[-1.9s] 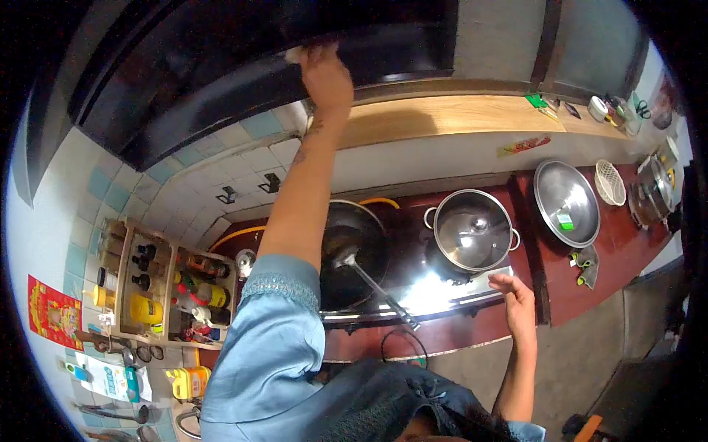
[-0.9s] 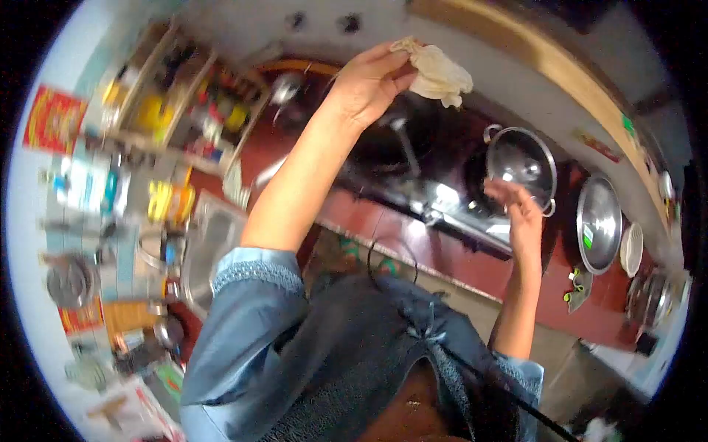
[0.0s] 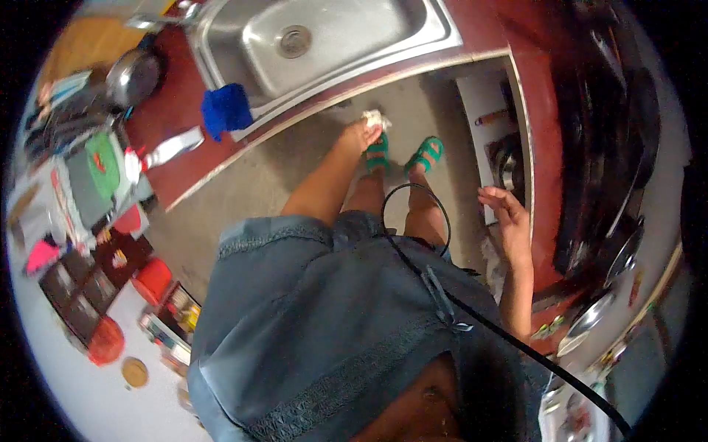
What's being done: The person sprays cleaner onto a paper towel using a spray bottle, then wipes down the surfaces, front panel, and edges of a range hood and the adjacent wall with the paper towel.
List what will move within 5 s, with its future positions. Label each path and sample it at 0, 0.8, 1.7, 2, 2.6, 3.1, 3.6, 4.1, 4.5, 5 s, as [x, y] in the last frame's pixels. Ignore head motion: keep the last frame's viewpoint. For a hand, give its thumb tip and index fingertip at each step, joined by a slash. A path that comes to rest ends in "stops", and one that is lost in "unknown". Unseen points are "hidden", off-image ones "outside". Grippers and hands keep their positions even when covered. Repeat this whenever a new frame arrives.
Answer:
white paper towel sheet: hidden hidden hidden hidden hidden hidden hidden [165, 114] [132, 133] [128, 138]
left hand: [367, 118]/[370, 121] [375, 65]/[378, 59] [240, 188]/[245, 184] [184, 189]/[189, 182] [160, 205]/[165, 199] [152, 170]/[159, 159] [159, 108]/[168, 97] [122, 160]/[123, 157] [130, 154]/[138, 147] [129, 152]/[144, 149]
right hand: [496, 206]/[487, 193] [465, 202]/[460, 191] [427, 126]/[415, 122] [322, 97]/[327, 98] unknown

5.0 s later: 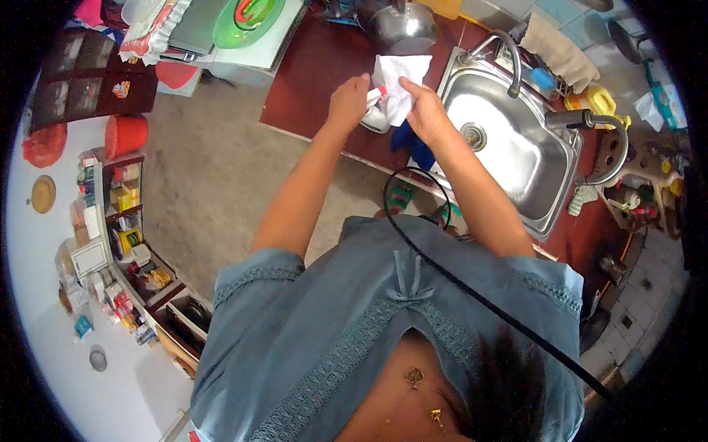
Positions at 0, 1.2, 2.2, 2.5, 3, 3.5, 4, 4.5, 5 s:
white paper towel sheet: [400, 84] [403, 82] [411, 87] [410, 87] [472, 121] [596, 308] hidden hidden hidden
white spray bottle with red nozzle: [374, 112] [375, 114] [376, 113] [376, 114] [356, 98] [356, 98] [356, 98] hidden hidden
left hand: [364, 76]/[362, 87] [374, 81]/[370, 82] [370, 77]/[375, 91] [370, 79]/[373, 93] [412, 91]/[439, 89] [603, 295]/[604, 297] unknown
right hand: [403, 78]/[392, 75] [404, 78]/[392, 77] [416, 82]/[405, 80] [415, 82]/[403, 81] [514, 126]/[490, 109] [587, 355]/[593, 336] [557, 425]/[565, 412] [575, 424]/[579, 411] outside/[581, 433]

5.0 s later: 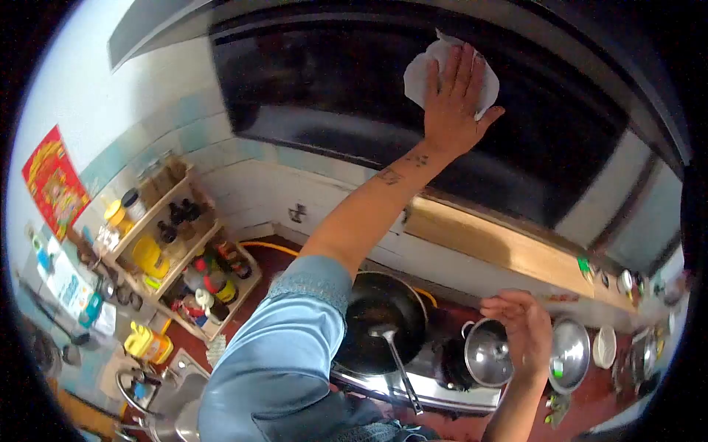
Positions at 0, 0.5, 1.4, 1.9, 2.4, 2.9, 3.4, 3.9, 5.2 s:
white paper towel sheet: [450, 77] [572, 180] [240, 62] [318, 48] [412, 70] [231, 79] [390, 103] [608, 147] [463, 53]
left hand: [497, 113]/[481, 60] [567, 201]/[591, 182] [250, 46]/[235, 51] [359, 49]/[332, 30] [423, 95]/[425, 52] [236, 65]/[216, 65] [427, 127]/[414, 89] [606, 170]/[625, 154] [453, 75]/[475, 50]
right hand: [536, 306]/[502, 295] [574, 352]/[546, 343] [475, 322]/[443, 312] [461, 324]/[435, 316] [473, 328]/[444, 321] [440, 305]/[411, 307] [490, 339]/[457, 334] [550, 400]/[527, 392] [524, 389]/[497, 381]

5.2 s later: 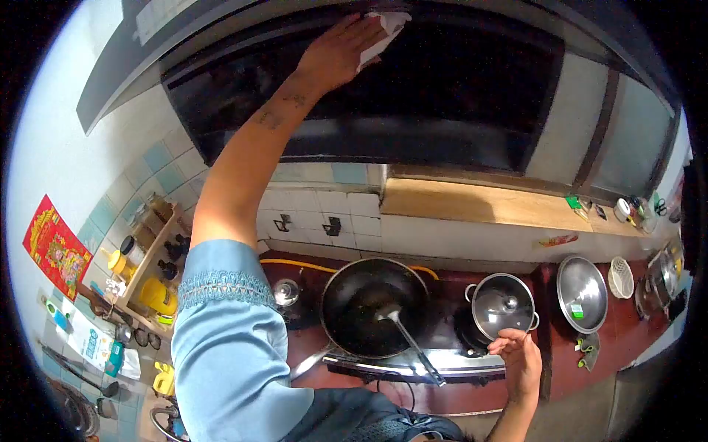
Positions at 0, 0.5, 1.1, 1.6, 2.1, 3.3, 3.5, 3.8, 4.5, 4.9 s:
white paper towel sheet: [378, 34] [276, 54] [176, 89] [187, 142] [210, 148] [227, 150] [292, 144] [334, 140] [386, 165] [380, 220]
left hand: [376, 56]/[389, 28] [253, 70]/[273, 47] [184, 104]/[176, 86] [200, 149]/[190, 139] [235, 145]/[220, 141] [246, 163]/[236, 147] [316, 163]/[299, 138] [366, 158]/[347, 134] [367, 158]/[386, 155] [337, 204]/[363, 199]
right hand: [532, 335]/[503, 333] [460, 303]/[434, 305] [405, 282]/[388, 288] [398, 279]/[380, 288] [401, 287]/[385, 295] [400, 302]/[382, 311] [395, 284]/[378, 292] [411, 258]/[393, 264] [459, 225]/[446, 221] [428, 232]/[425, 228]

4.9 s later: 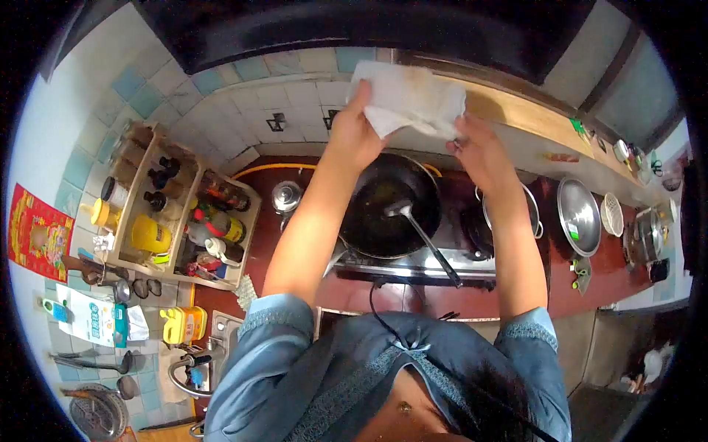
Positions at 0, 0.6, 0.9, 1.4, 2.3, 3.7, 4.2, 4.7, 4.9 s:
white paper towel sheet: [408, 102] [284, 104] [205, 53] [210, 35] [463, 31] hidden hidden hidden hidden
left hand: [363, 81]/[389, 79] [267, 94]/[276, 100] [203, 59]/[201, 57] [196, 46]/[188, 38] [460, 41]/[469, 30] unknown
right hand: [460, 118]/[453, 115] [357, 166]/[348, 154] [405, 191]/[398, 186] [430, 192]/[424, 189] [488, 217]/[477, 206] [551, 221]/[541, 208] [560, 209]/[548, 196] [555, 208]/[544, 196] [548, 205]/[536, 194]

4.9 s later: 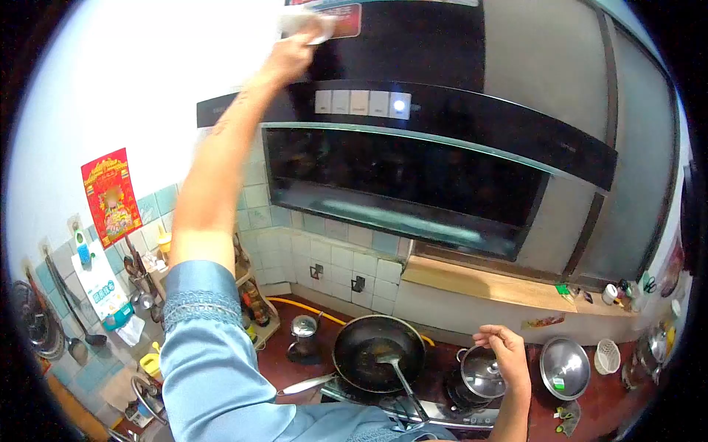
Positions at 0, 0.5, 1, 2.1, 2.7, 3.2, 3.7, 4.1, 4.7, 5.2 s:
white paper towel sheet: [306, 24] [298, 39] [259, 92] [254, 106] [363, 116] [531, 141] [569, 201] [302, 139] [246, 138] [243, 122]
left hand: [312, 43]/[329, 26] [286, 56]/[307, 45] [265, 123]/[272, 94] [262, 130]/[265, 105] [379, 146]/[388, 126] [533, 182]/[554, 167] [554, 224]/[563, 213] [290, 144]/[293, 138] [231, 146]/[234, 137] [237, 121]/[240, 120]
right hand: [491, 336]/[482, 330] [471, 337]/[462, 332] [422, 332]/[413, 326] [407, 340]/[397, 333] [439, 351]/[430, 343] [490, 363]/[480, 355] [570, 292]/[561, 284] [526, 324]/[518, 320] [480, 321]/[472, 317] [469, 323]/[461, 320]

